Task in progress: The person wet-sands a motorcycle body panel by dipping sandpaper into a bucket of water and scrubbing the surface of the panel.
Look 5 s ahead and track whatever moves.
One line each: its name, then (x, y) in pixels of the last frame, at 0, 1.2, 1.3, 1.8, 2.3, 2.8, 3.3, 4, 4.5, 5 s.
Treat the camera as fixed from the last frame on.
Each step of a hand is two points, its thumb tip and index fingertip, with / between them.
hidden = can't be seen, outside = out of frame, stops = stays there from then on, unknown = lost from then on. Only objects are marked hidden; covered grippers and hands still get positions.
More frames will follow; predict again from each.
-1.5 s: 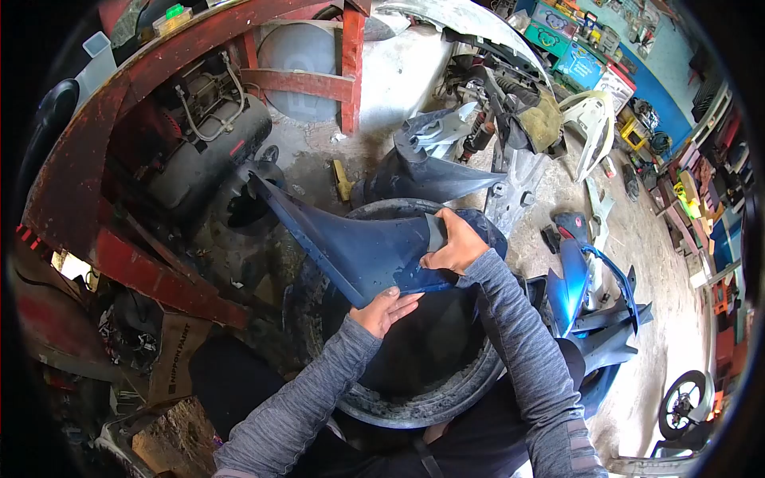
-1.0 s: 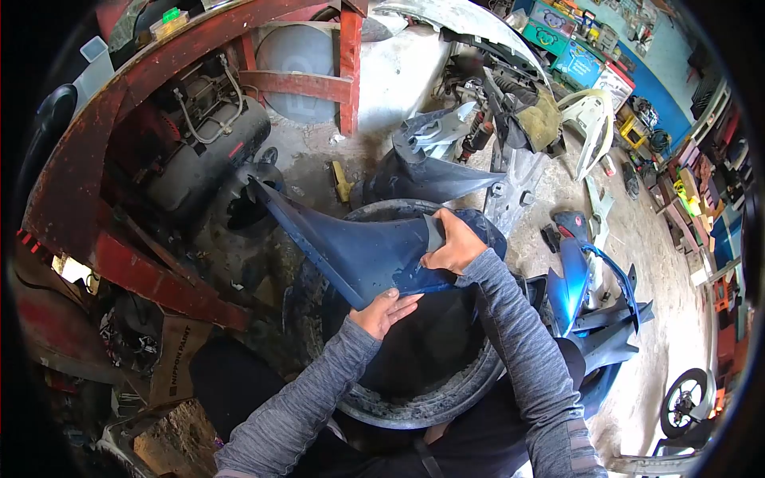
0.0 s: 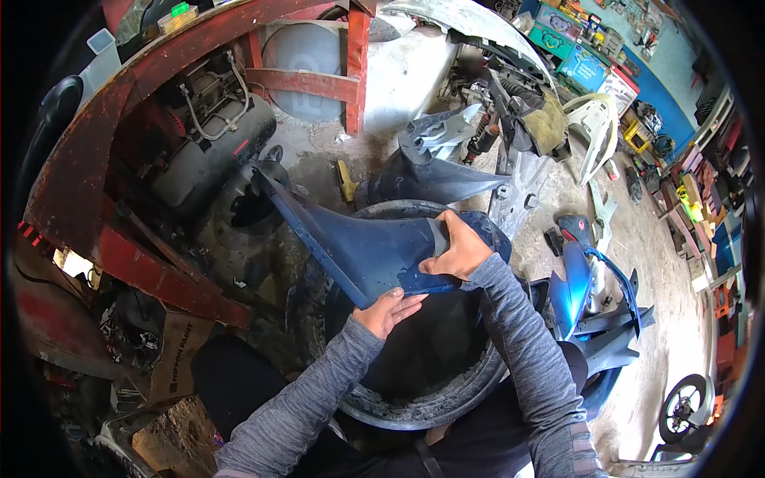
small piece of sandpaper: (439, 235) (434, 245) (446, 251) (423, 342) (419, 280) (403, 321) (419, 270) (411, 275) (400, 320) (408, 317)
left hand: (397, 287)/(411, 282) (390, 289)/(399, 284) (383, 285)/(391, 281) (374, 286)/(377, 288) (375, 280)/(379, 284) (374, 281)/(381, 287) (384, 284)/(390, 293) (391, 281)/(397, 286) (380, 279)/(388, 286) (383, 281)/(388, 287)
right hand: (426, 263)/(437, 225) (422, 260)/(438, 229) (430, 259)/(442, 244) (420, 327)/(414, 330) (415, 306)/(410, 270) (416, 322)/(399, 289) (428, 266)/(430, 250) (423, 266)/(422, 251) (411, 315)/(406, 292) (414, 311)/(417, 293)

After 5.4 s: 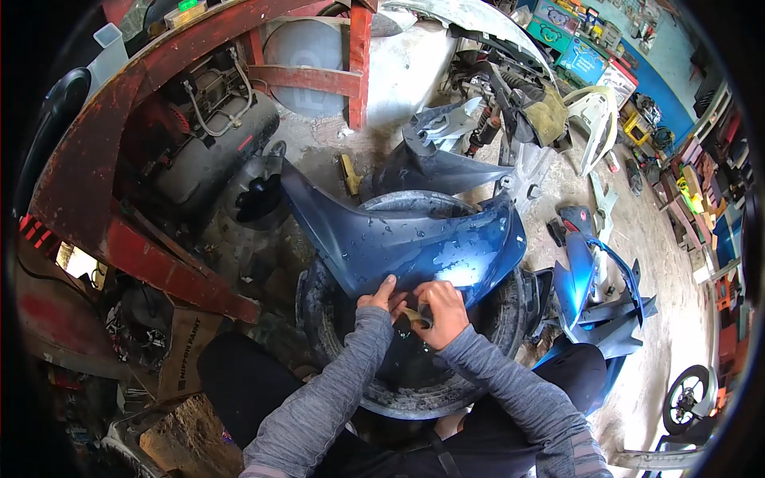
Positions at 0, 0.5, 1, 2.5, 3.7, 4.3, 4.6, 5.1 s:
small piece of sandpaper: (417, 315) (418, 341) (404, 335) (431, 259) (439, 257) (437, 260) (434, 263) (429, 267)
right hand: (418, 323)/(419, 299) (413, 344)/(424, 329) (398, 338)/(397, 332) (434, 275)/(430, 256) (439, 269)/(438, 251) (440, 269)/(437, 255) unknown

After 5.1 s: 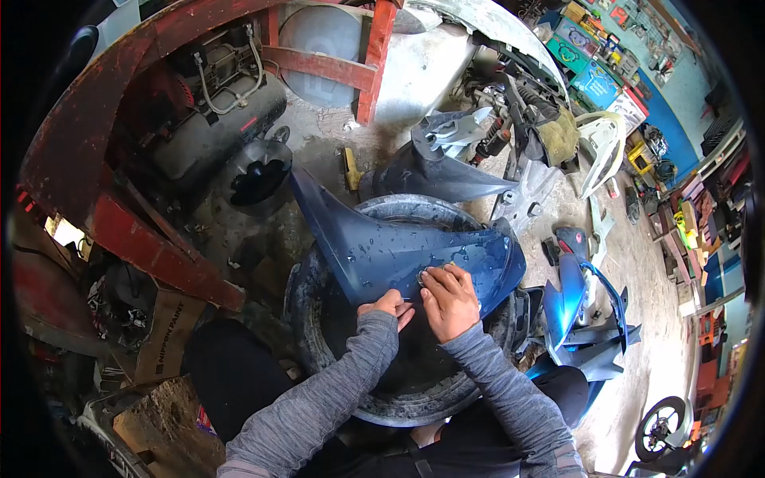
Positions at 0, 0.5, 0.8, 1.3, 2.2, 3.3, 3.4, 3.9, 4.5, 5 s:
small piece of sandpaper: (428, 277) (427, 279) (426, 279) hidden hidden (434, 274) (430, 276) (442, 268) stops
left hand: (398, 291)/(398, 297) (398, 291)/(398, 297) (399, 288)/(399, 295) (397, 290)/(399, 297) (396, 290)/(399, 295) (405, 301)/(403, 291) (403, 301)/(399, 292) (382, 273)/(405, 282) (417, 287)/(417, 284) (395, 273)/(406, 284)

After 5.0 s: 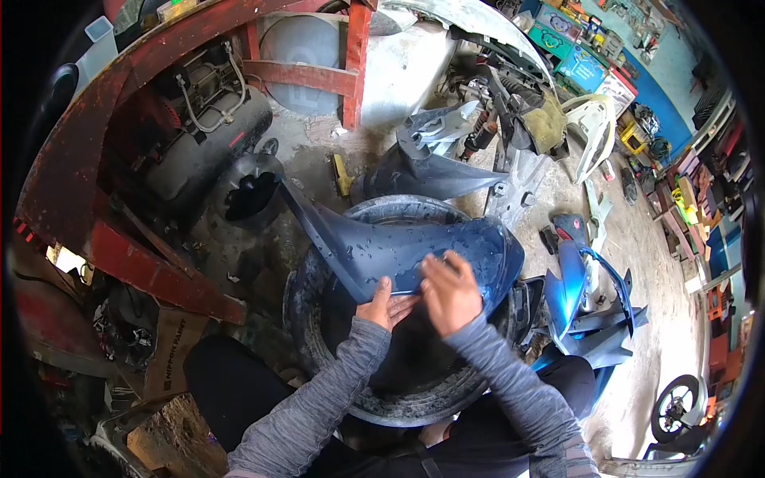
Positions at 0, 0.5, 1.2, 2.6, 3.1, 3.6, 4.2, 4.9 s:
small piece of sandpaper: (436, 265) (443, 263) (445, 259) (426, 277) (430, 280) (429, 277) (445, 252) (442, 257)
right hand: (430, 284)/(427, 265) (430, 284)/(427, 266) (435, 275)/(433, 259) (417, 301)/(416, 283) (420, 302)/(417, 284) (423, 300)/(420, 282) (432, 276)/(431, 256) (431, 277)/(433, 258)

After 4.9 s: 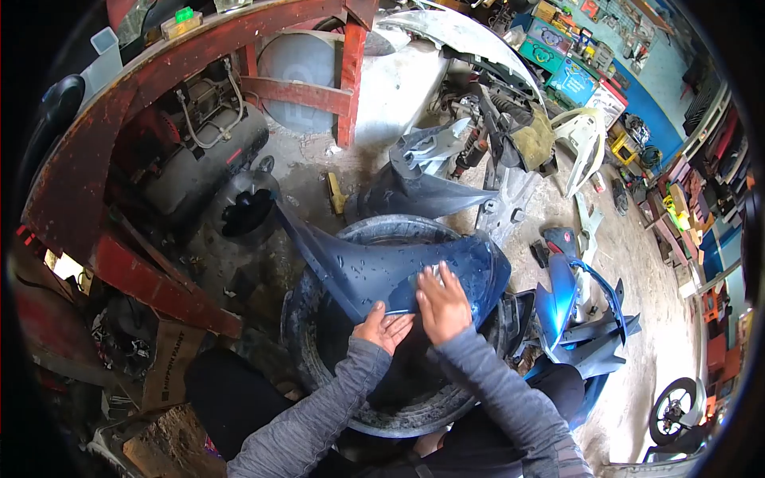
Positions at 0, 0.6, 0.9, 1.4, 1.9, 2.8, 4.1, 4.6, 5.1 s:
small piece of sandpaper: (433, 275) (424, 282) (424, 290) (418, 292) (426, 290) (439, 271) stops
right hand: (422, 293)/(424, 275) (414, 302)/(413, 284) (415, 310)/(413, 294) (405, 316)/(402, 299) (418, 313)/(417, 295) (430, 293)/(428, 276) (424, 290)/(422, 273) (424, 290)/(427, 271) (430, 283)/(430, 268)

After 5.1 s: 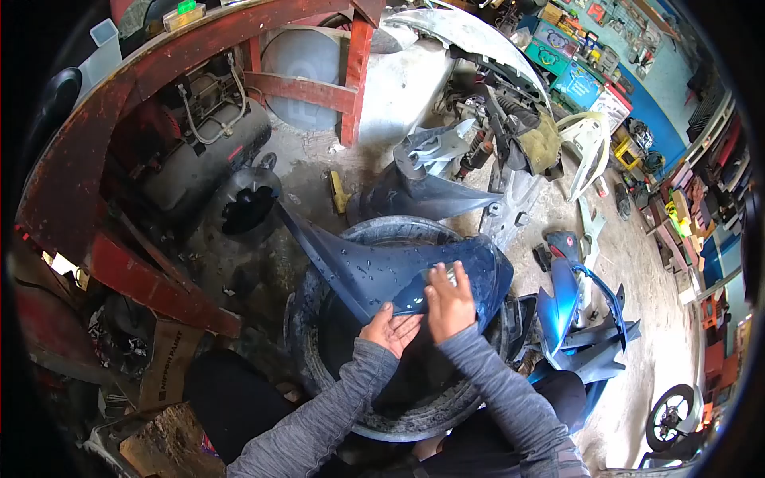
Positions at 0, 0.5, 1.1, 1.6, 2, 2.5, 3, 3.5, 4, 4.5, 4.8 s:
small piece of sandpaper: (445, 276) (443, 275) (415, 298) (418, 293) (436, 285) (432, 283) (437, 282) (462, 300) (418, 350) (398, 342) (420, 286)
left hand: (386, 304)/(401, 308) (384, 304)/(397, 309) (375, 299)/(399, 305) (366, 298)/(404, 305) (369, 297)/(405, 307) (370, 296)/(406, 304) (365, 297)/(399, 305) (401, 305)/(390, 316) (387, 305)/(388, 305) (380, 298)/(375, 308) (380, 303)/(378, 306)
right hand: (434, 287)/(435, 272) (433, 289)/(434, 271) (407, 326)/(406, 306) (410, 316)/(408, 296) (427, 304)/(430, 283) (424, 304)/(427, 284) (425, 303)/(426, 286) (466, 292)/(460, 289) (418, 340)/(415, 341) (403, 343)/(397, 335) (423, 293)/(421, 280)

